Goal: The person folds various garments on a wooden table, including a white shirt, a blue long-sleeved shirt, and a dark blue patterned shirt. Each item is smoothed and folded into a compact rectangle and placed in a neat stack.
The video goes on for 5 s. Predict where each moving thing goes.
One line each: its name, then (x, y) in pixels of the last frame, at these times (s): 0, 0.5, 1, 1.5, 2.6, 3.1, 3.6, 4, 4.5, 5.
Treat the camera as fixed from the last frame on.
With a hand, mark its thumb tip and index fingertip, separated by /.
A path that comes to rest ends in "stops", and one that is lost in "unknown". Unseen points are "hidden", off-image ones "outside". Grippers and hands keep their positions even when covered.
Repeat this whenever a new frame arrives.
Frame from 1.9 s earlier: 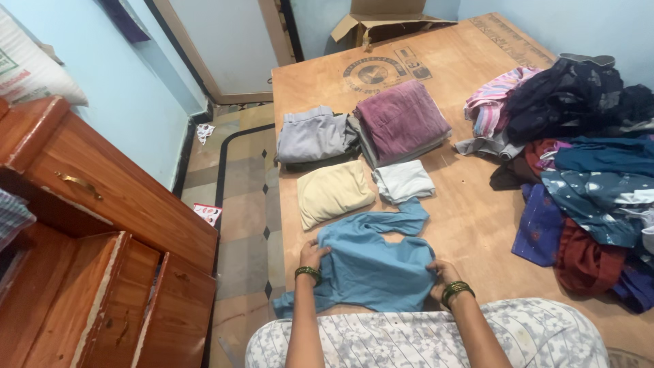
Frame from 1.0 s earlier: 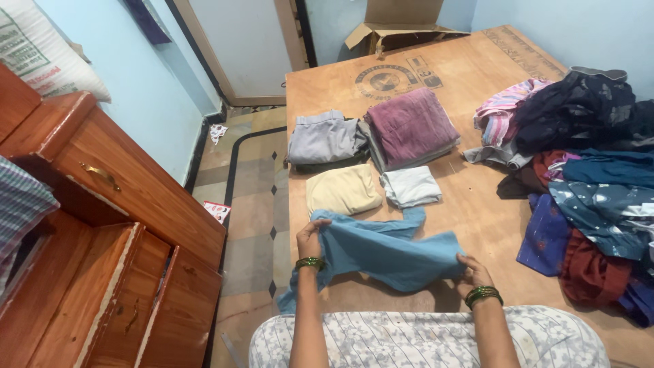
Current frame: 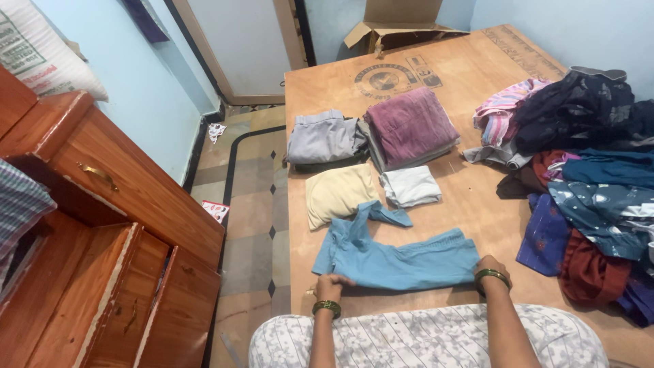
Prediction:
light blue long-sleeved shirt: (396, 262) (402, 265) (400, 266) (396, 265) (379, 275) (373, 274) (384, 268) (380, 274) stops
left hand: (338, 289)/(351, 282) (361, 294)/(370, 295) (321, 253)/(348, 247) (341, 217)/(337, 190) (336, 273)/(335, 265) (330, 281)/(329, 274) (331, 276)/(333, 278) (333, 291)/(336, 283) (368, 302)/(362, 269) (324, 257)/(302, 243)
right hand: (478, 267)/(483, 263) (373, 298)/(366, 270) (383, 289)/(376, 287) (362, 307)/(351, 288) (391, 242)/(387, 248) (390, 231)/(385, 233) (449, 220)/(457, 207) (428, 247)/(435, 230) (401, 265)/(402, 245) (415, 259)/(420, 237)

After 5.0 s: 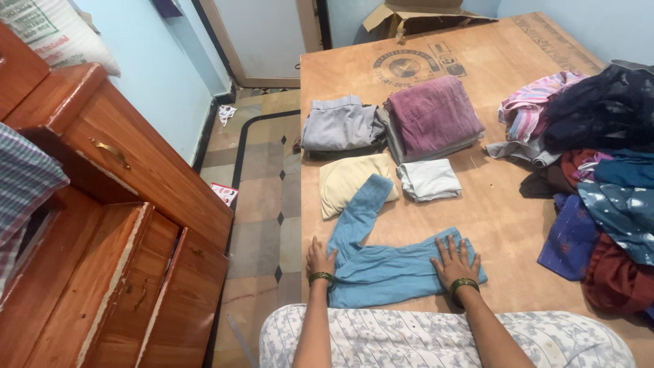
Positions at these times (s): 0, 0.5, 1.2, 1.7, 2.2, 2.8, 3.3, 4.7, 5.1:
light blue long-sleeved shirt: (393, 271) (407, 273) (403, 269) (405, 278) (428, 274) (402, 274) (395, 263) (428, 261) (428, 266)
left hand: (337, 250)/(314, 236) (350, 283)/(371, 277) (344, 280)/(362, 274) (345, 286)/(352, 280) (384, 303)/(381, 267) (353, 297)/(350, 262) (346, 266)/(326, 251) (397, 279)/(390, 245) (382, 283)/(391, 256)
right hand: (431, 259)/(438, 237) (428, 258)/(436, 237) (418, 226)/(419, 220) (455, 258)/(470, 241) (389, 288)/(387, 263) (453, 264)/(471, 244) (405, 272)/(413, 243) (399, 278)/(418, 271) (377, 281)/(398, 259)

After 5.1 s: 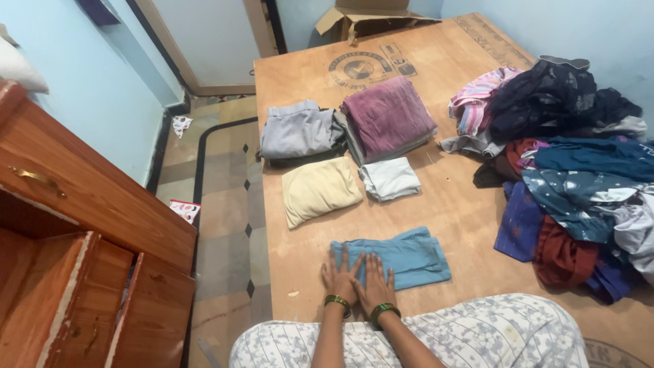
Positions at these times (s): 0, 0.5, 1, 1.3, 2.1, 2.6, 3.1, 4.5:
light blue long-sleeved shirt: (399, 259) (406, 257) (423, 252) (419, 244) (393, 248) (392, 248) (467, 199) (438, 167)
left hand: (357, 281)/(363, 253) (374, 266)/(351, 243) (426, 265)/(422, 244) (415, 270)/(418, 247) (363, 266)/(344, 246) (377, 287)/(346, 253) (410, 282)/(382, 234) (417, 287)/(405, 254)
right hand: (351, 280)/(370, 256) (389, 254)/(385, 252) (432, 257)/(435, 257) (425, 258)/(438, 246) (408, 257)/(417, 243) (407, 257)/(411, 245) (454, 205)/(475, 201) (539, 219)/(552, 221)

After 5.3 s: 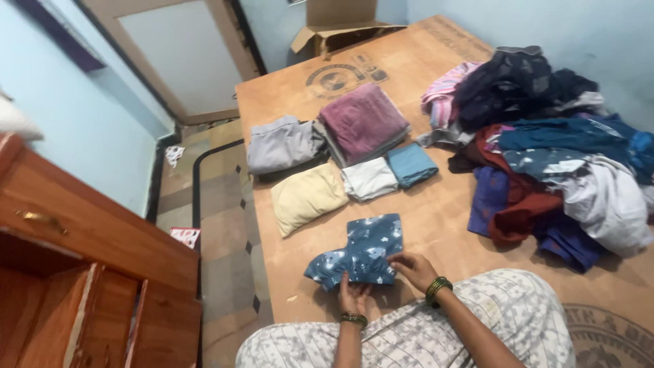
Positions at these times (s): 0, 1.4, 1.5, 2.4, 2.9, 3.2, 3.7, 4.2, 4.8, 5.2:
dark blue patterned shorts: (360, 254) (365, 249) (365, 251) (338, 253) (339, 259) (340, 259) (343, 258) (353, 260) (349, 257) (368, 252)
left hand: (345, 272)/(353, 267) (329, 287)/(318, 273) (342, 284)/(332, 267) (329, 269)/(337, 264) (341, 280)/(329, 272) (338, 282)/(310, 271) (333, 273)/(333, 272) (344, 274)/(335, 270) (339, 273)/(328, 269) (377, 281)/(371, 273)
right hand: (390, 266)/(386, 258) (405, 275)/(403, 270) (402, 263)/(405, 256) (343, 261)/(348, 242) (367, 260)/(370, 250) (374, 266)/(373, 247) (369, 272)/(359, 264) (374, 251)/(377, 242) (367, 268)/(355, 261) (375, 262)/(390, 250)

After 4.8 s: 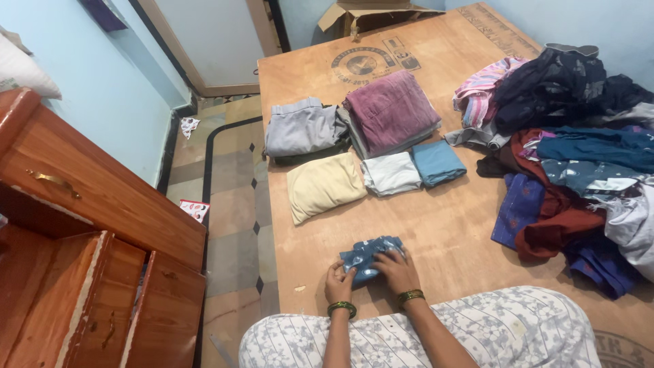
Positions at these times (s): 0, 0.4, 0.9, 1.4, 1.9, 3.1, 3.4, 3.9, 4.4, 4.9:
dark blue patterned shorts: (368, 257) (388, 255) (424, 211) (432, 157) (434, 163) (439, 159) stops
dark blue koala-print T-shirt: (586, 178) (586, 178) (586, 178) (586, 178) (586, 178) (524, 208) (469, 236) (459, 243) (404, 222) (410, 212)
left hand: (354, 271)/(343, 265) (394, 284)/(388, 275) (417, 249)/(401, 232) (441, 238)/(418, 202) (450, 243)/(426, 203) (467, 281)/(446, 242) (409, 254)/(411, 248) (406, 266)/(406, 246) (420, 247)/(385, 206) (402, 229)/(356, 194)
right hand: (384, 269)/(373, 261) (393, 264)/(409, 252) (429, 216)/(440, 187) (447, 155)/(448, 139) (447, 178)/(451, 166) (477, 218)/(474, 207) (417, 261)/(416, 255) (449, 259)/(439, 261) (397, 281)/(406, 259) (464, 226)/(465, 218)

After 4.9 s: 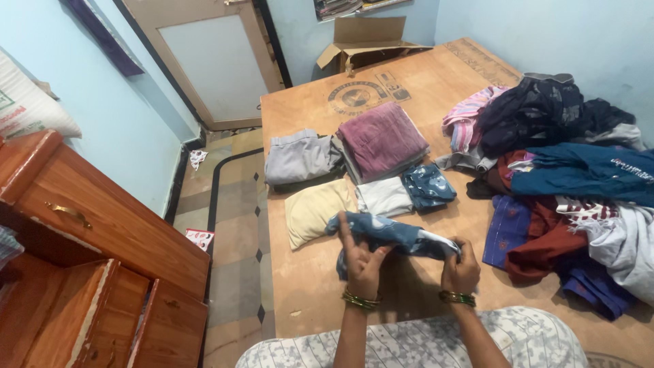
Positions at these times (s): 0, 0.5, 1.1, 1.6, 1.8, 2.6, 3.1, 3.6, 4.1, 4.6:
dark blue koala-print T-shirt: (396, 235) (389, 211) (367, 260) (363, 267) (368, 271) (368, 276) (374, 267) (374, 267) (374, 264) (378, 274)
left hand: (383, 250)/(340, 218) (326, 211)/(305, 186) (348, 300)/(337, 284) (378, 345)/(375, 301) (363, 342)/(363, 306) (352, 311)/(336, 272) (348, 286)/(335, 245) (348, 319)/(320, 309) (330, 304)/(332, 298) (311, 278)/(321, 275)
right hand: (449, 248)/(450, 239) (456, 221)/(447, 207) (394, 279)/(391, 271) (424, 258)/(424, 255) (435, 271)/(437, 269) (395, 266)/(394, 244) (401, 244)/(400, 227) (426, 290)/(443, 277) (434, 275)/(441, 264) (435, 242)/(432, 243)

